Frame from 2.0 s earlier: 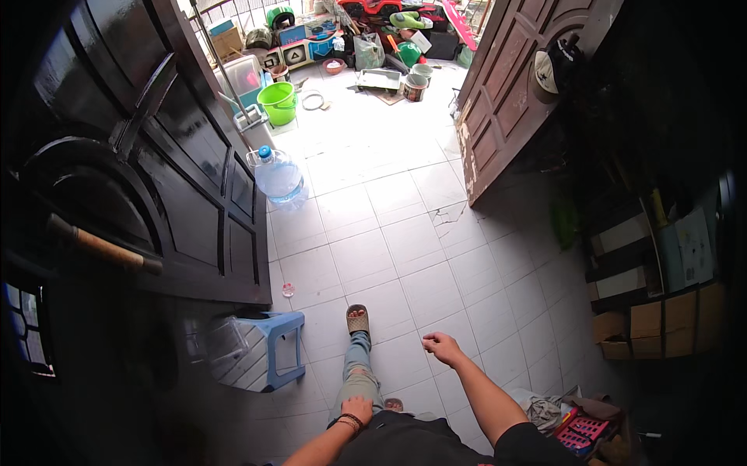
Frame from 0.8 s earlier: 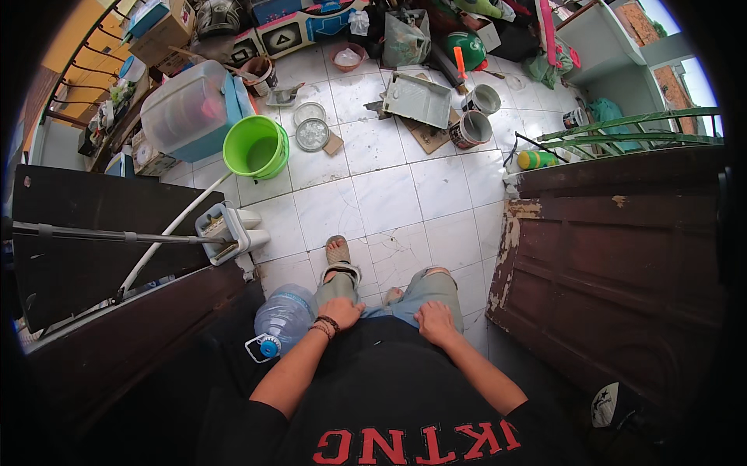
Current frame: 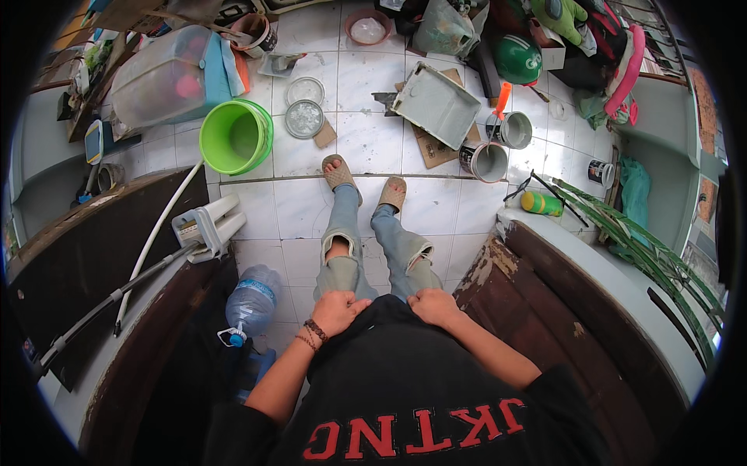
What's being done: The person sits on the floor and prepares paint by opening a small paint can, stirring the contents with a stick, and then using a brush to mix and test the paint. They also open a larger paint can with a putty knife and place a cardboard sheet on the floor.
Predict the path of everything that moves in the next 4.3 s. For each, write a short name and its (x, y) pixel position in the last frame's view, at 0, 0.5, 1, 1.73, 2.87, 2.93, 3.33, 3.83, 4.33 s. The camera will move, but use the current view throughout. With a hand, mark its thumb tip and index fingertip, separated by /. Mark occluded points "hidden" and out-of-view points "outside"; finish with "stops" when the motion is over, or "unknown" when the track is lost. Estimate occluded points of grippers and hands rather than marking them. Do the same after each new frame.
small black paint can: hidden hidden (399, 26) (400, 26) (385, 71) (381, 76) (361, 118) stops
thin wooden stirring stick: hidden hidden hidden (419, 19) (399, 70) (395, 74) (368, 112) (365, 113) (364, 119)
wooden paintbrush with red handle tip: hidden hidden (411, 18) hidden (394, 65) (388, 70) (361, 111) stops
left hand: (367, 300)/(350, 309) (346, 155)/(335, 159) (309, 132)/(300, 130) (288, 196)/(279, 190) (351, 139)/(340, 127) (359, 128)/(349, 117) (369, 130)/(346, 114) (366, 130)/(347, 113) (359, 116)/(361, 110)
right hand: (408, 298)/(416, 306) (394, 167)/(401, 168) (411, 41)/(411, 39) (406, 24)/(410, 20) (397, 77)/(398, 74) (393, 87)/(393, 83) (376, 122)/(374, 121) (370, 114)/(371, 109) (370, 120)/(368, 116)

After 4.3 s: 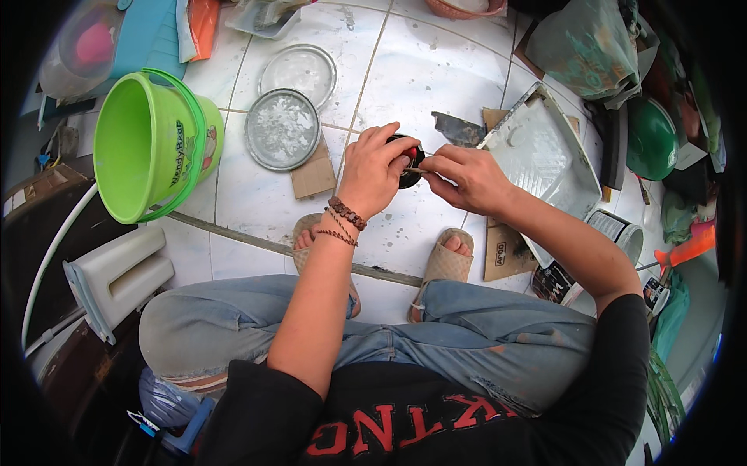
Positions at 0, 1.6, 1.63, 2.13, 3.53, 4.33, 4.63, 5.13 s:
thin wooden stirring stick: (414, 170) (498, 61) (497, 57) (468, 40) (547, 33) (480, 123) (439, 95) (370, 90)
wooden paintbrush with red handle tip: (411, 154) (382, 155) stops
left hand: (405, 158)/(412, 144) (375, 156)/(370, 152) (375, 156)/(369, 152) (374, 155)/(371, 146) (349, 143)/(336, 129) (331, 177)/(326, 179) (329, 203)/(322, 204) (328, 238)/(299, 223)
right hand: (430, 178)/(427, 167) (569, 41)/(572, 60) (568, 41)/(573, 60) (541, 37)/(546, 60) (561, 82)/(546, 87) (499, 180)/(487, 182) (479, 146)/(467, 153) (416, 115)/(412, 125)

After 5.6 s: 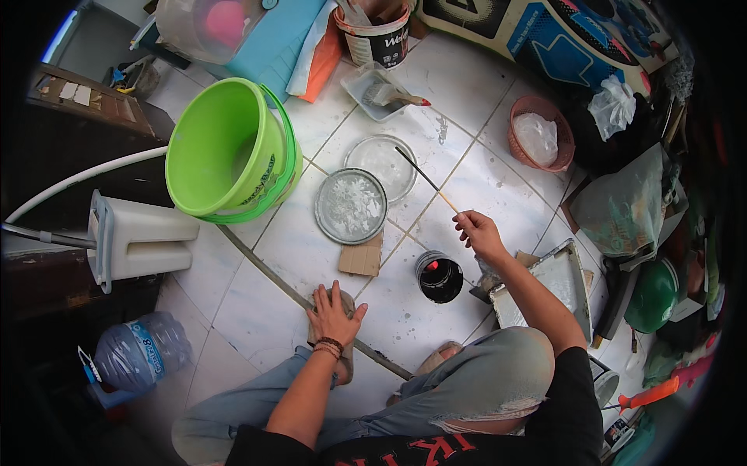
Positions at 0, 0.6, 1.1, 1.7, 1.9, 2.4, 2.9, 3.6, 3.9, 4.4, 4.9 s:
thin wooden stirring stick: (428, 181) (398, 120) (396, 125) (398, 121) (388, 112) (419, 176) (441, 212) (400, 213) stops
left hand: (364, 306)/(333, 282) (378, 303)/(342, 283) stops
right hand: (459, 214)/(453, 220) (428, 148)/(426, 156) (421, 161)/(424, 162) (420, 160)/(422, 161) (416, 157)/(415, 160) (481, 223)/(474, 231) (493, 237)/(492, 238) (446, 226)/(450, 225) (439, 232)/(451, 228) (444, 202)/(459, 204) (571, 159)/(573, 166)

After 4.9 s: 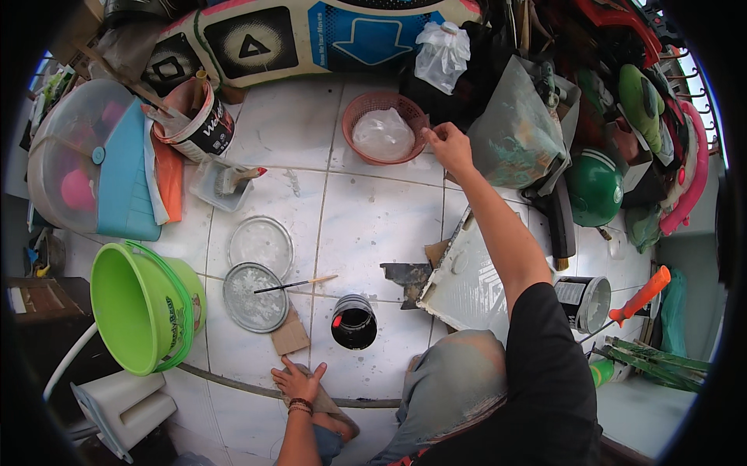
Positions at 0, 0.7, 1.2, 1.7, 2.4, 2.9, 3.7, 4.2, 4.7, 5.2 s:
pink plastic basket holding a white bag: (385, 129) (340, 129) (300, 145) stops
grey paint roller tray: (479, 280) (479, 280) (479, 280) (479, 280) (503, 272) (617, 174) outside (547, 448) stops
printed flat cardboard sheet: (438, 253) (438, 253) (438, 253) (438, 253) (438, 253) (438, 253) (438, 253) (438, 253) (532, 312) (525, 284)
paint roller with orange handle: (638, 298) (638, 298) (638, 298) (638, 298) (638, 298) (638, 298) (638, 298) (638, 298) (647, 296) (632, 284)
left hand: (326, 364)/(281, 358) (320, 369)/(277, 357) (313, 371)/(270, 357) (312, 382)/(276, 355) (380, 383)/(384, 366) (391, 379)/(397, 365) (372, 380)/(383, 363) (376, 345)/(375, 327) (449, 288)/(445, 284) (454, 266)/(447, 268)
right hand: (434, 129)/(441, 133) (356, 153)/(366, 154) (388, 196)/(389, 192) (484, 307)/(485, 302) (477, 305)/(470, 300) (654, 246)/(640, 244) outside (515, 426)/(511, 427) (537, 383)/(530, 381) (547, 381)/(541, 382)

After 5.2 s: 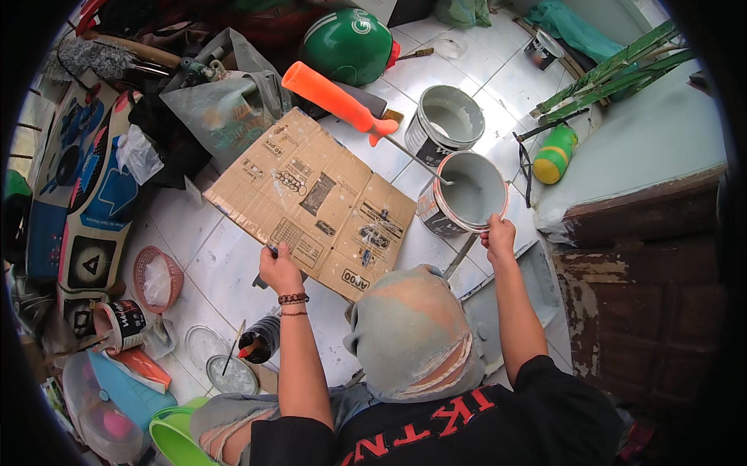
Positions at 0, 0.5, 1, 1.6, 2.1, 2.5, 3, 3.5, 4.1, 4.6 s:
small black paint can: (260, 339) (260, 339) (260, 339) (260, 339) (252, 354) (245, 354) (253, 356) stops
wooden paintbrush with red handle tip: (249, 349) (249, 349) (249, 349) (249, 349) (255, 352) (246, 355) (233, 370) (238, 368) (238, 368) (233, 373)
printed flat cardboard sheet: (313, 204) (185, 250) (223, 245) (285, 222) (277, 242) stops
orange-rimmed bucket of grey paint: (462, 195) (446, 201) (446, 201) (446, 201) (446, 201) hidden hidden hidden hidden hidden
paint roller with orange handle: (338, 103) (316, 149) stops
left hand: (279, 243)/(279, 249) (167, 273)/(170, 284) (195, 253)/(197, 258) (333, 293)/(331, 298) (291, 332)/(271, 369) (281, 331)/(247, 347) stops
right hand: (489, 216)/(487, 221) (459, 255)/(455, 260) (393, 236)/(390, 240) (374, 204)/(373, 205) (358, 215)/(364, 215) (258, 332)/(250, 330) (255, 338)/(251, 338) (267, 339)/(266, 338) (264, 339)/(261, 337) (251, 345)/(250, 339)

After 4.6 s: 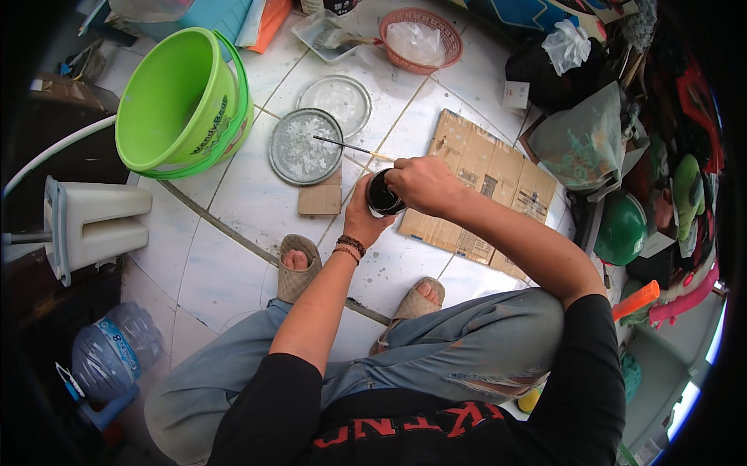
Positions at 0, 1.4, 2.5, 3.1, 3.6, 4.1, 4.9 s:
wooden paintbrush with red handle tip: (390, 186) (394, 184) (434, 163) (408, 173) (396, 177) stops
right hand: (394, 189)/(400, 185) (401, 188)/(406, 186) (465, 148)/(465, 149) (420, 178)/(430, 172) (408, 192)/(410, 182) (414, 209)/(411, 199) (408, 204)/(405, 189)

